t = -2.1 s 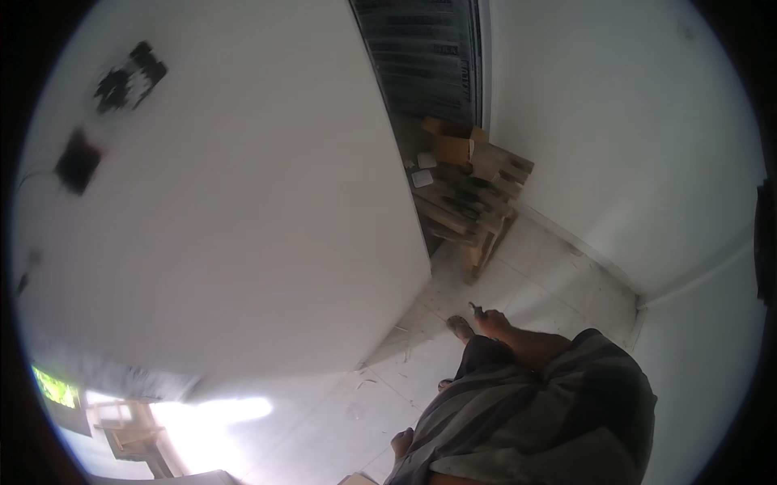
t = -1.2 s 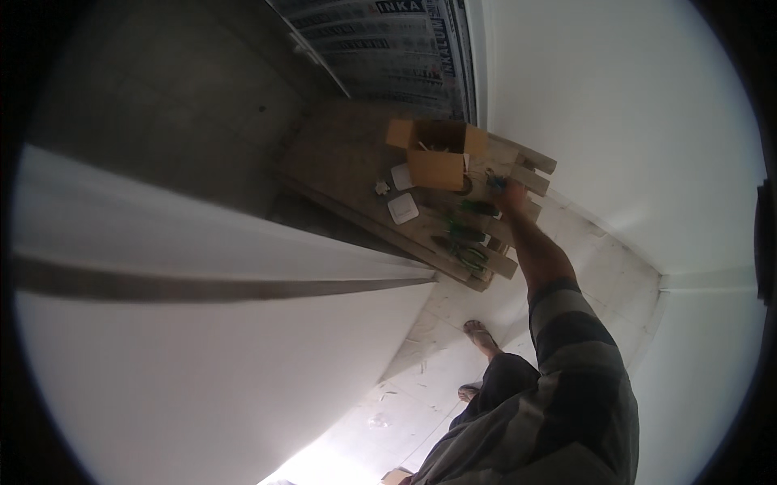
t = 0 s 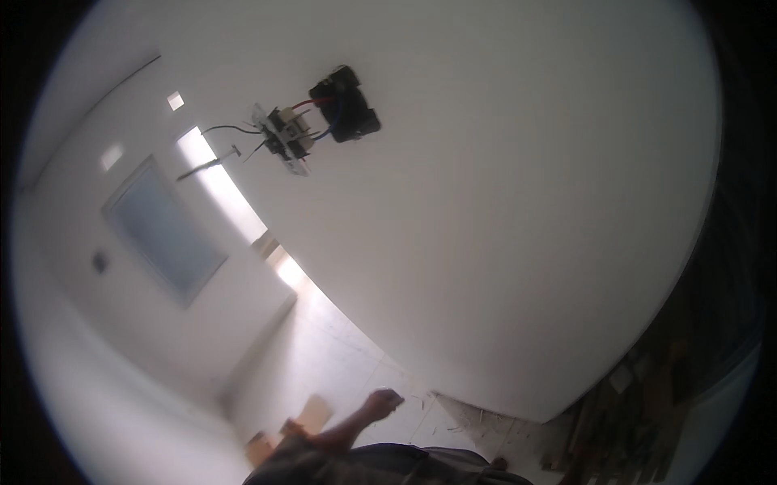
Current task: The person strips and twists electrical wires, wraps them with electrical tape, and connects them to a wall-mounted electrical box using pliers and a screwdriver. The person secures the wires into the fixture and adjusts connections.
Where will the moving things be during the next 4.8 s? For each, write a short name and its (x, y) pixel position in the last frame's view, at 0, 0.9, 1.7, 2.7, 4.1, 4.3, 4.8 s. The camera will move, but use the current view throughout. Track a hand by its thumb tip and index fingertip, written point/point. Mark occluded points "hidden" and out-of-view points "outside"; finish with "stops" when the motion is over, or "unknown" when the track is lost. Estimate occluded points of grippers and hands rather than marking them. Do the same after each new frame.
green and black pliers: hidden (473, 434) (462, 399) (310, 200) (331, 178) (338, 181) (342, 182)
blue and black wires: hidden (285, 140) (269, 140) (299, 127) (302, 119) (304, 116) (324, 116)
left hand: (403, 400)/(398, 400) (265, 133)/(263, 112) (255, 137)/(245, 132) (290, 128)/(293, 114) (291, 123)/(294, 112) (295, 123)/(294, 115) (311, 121)/(314, 109)
right hand: (590, 435)/(598, 437) (466, 433)/(465, 435) (452, 406)/(454, 408) (299, 221)/(308, 212) (313, 197)/(331, 196) (334, 196)/(323, 200) (329, 200)/(332, 204)

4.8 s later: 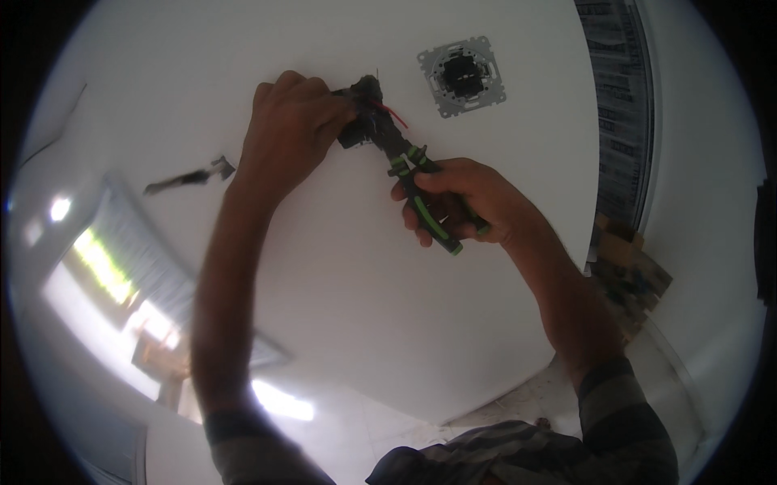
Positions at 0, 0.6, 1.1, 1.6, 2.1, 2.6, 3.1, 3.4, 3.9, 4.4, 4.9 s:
green and black pliers: (410, 165) (421, 194) (419, 189) (421, 178) (439, 179) (468, 148) (456, 141) (457, 148) (465, 144) (466, 148) (450, 159)
blue and black wires: (357, 109) (358, 116) (362, 115) (364, 108) (370, 108) (378, 110) stops
left hand: (344, 114)/(345, 102) (341, 123)/(352, 108) (345, 123)/(354, 109) (347, 127)/(356, 111) (353, 126)/(351, 119) (359, 126)/(357, 118) (358, 125)/(358, 117) (361, 124)/(360, 118) stops
right hand: (421, 177)/(401, 195) (424, 220)/(432, 231) (418, 213)/(422, 219) (423, 188)/(420, 203) (444, 191)/(434, 205) (478, 177)/(480, 153) (475, 168)/(481, 155) (465, 169)/(480, 175) (480, 167)/(486, 151) (477, 170)/(495, 169) (453, 161)/(460, 181)

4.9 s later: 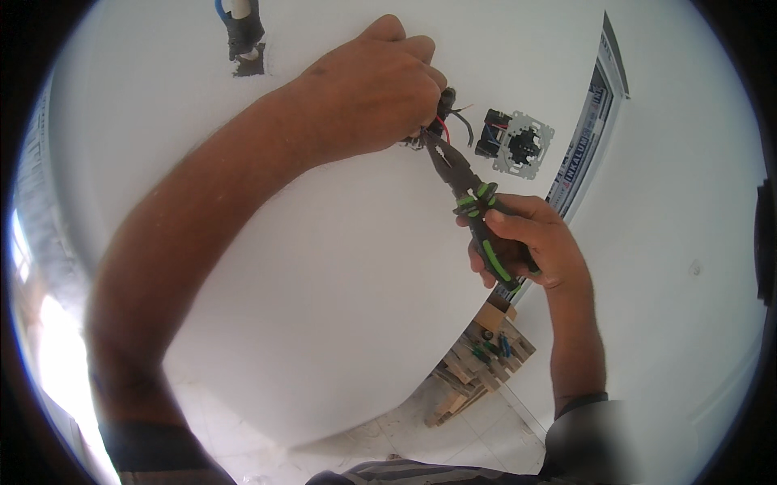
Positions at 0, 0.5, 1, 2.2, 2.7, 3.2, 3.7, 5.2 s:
green and black pliers: (476, 202) (486, 215) (491, 185) (438, 218) (468, 219) (483, 195) (474, 196) (466, 191)
right hand: (490, 207)/(466, 223) (493, 236)/(470, 222) (497, 221)/(507, 170) (449, 234)/(445, 259) (468, 243)/(465, 217) (486, 223)/(489, 189) (474, 221)/(478, 211) (473, 218)/(473, 188)

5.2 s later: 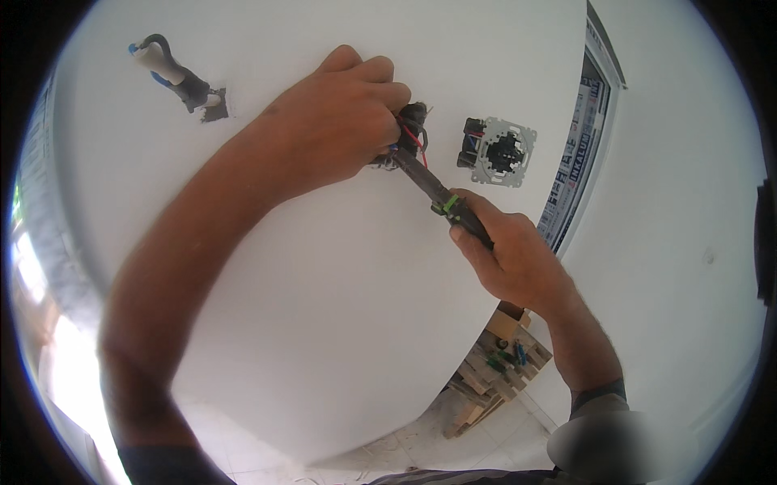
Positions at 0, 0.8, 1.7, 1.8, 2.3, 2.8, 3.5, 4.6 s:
green and black pliers: (449, 205) (413, 229) (448, 210) (441, 212) (411, 233) (426, 254) (449, 210) (448, 210)
right hand: (457, 233)/(458, 200) (429, 242)/(406, 263) (450, 235)/(452, 215) (443, 237)/(443, 225) (427, 252)/(415, 273) (430, 270)/(401, 263) (456, 234)/(453, 215) (450, 253)/(456, 215)

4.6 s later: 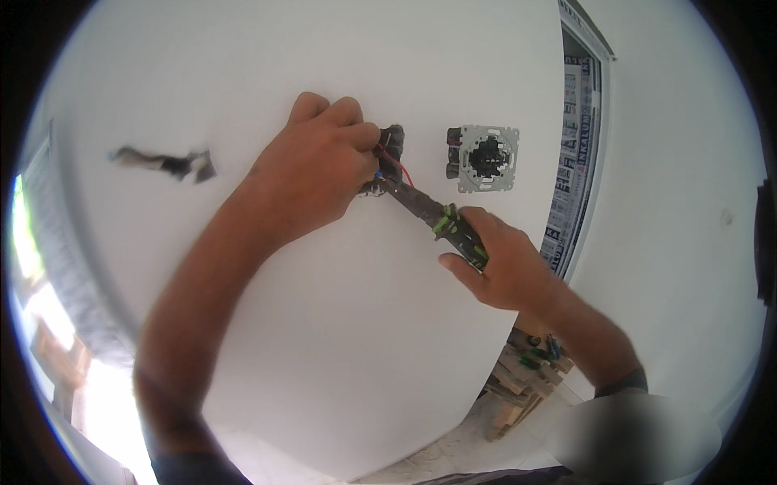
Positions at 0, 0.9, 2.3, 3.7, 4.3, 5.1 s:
green and black pliers: (447, 222) (420, 229) (436, 255) (390, 257) (384, 249) (449, 217)
blue and black wires: (379, 175) (379, 152) (370, 172) (375, 172) (372, 169) (379, 174)
left hand: (352, 176)/(354, 172) (366, 160)/(361, 163) (343, 177)/(359, 163) (358, 175)/(362, 170) (350, 178)/(359, 170) (356, 180)/(358, 176)
right hand: (454, 263)/(456, 225) (419, 261)/(417, 250) (450, 288)/(418, 278) (378, 283)/(365, 278) (382, 275)/(338, 272) (471, 246)/(475, 253)

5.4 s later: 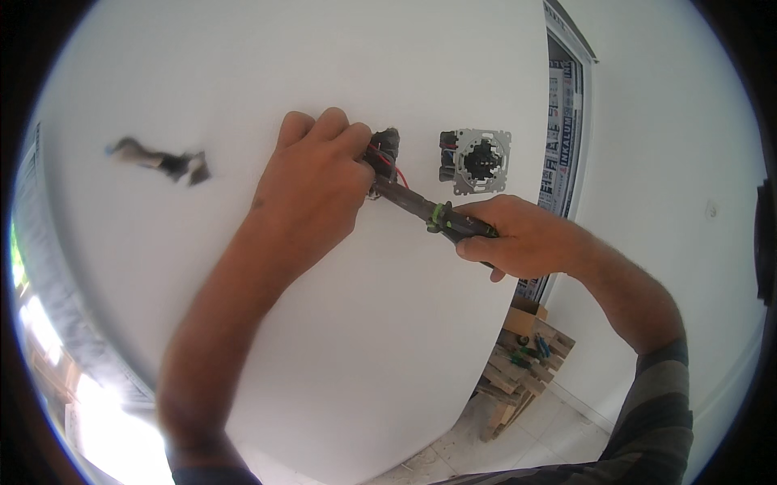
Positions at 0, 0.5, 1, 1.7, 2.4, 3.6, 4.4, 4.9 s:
green and black pliers: (438, 217) (441, 217) (434, 229) (442, 218) (424, 240) (427, 372) (436, 378) (454, 388)
blue and black wires: (371, 179) (373, 180) (374, 182) (371, 175) (360, 183) (279, 225) (303, 193) (308, 207)
left hand: (351, 184)/(350, 182) (350, 184)/(352, 183) (353, 183)/(354, 183) (350, 179)/(350, 180) (339, 185)/(349, 175) (287, 231)/(289, 217) (299, 194)/(309, 193) (296, 212)/(308, 192)
right hand: (464, 246)/(468, 250) (461, 242)/(470, 250) (449, 250)/(442, 252) (467, 239)/(468, 246) (443, 263)/(422, 277) (447, 384)/(412, 388) (454, 388)/(430, 394) (473, 397)/(449, 400)

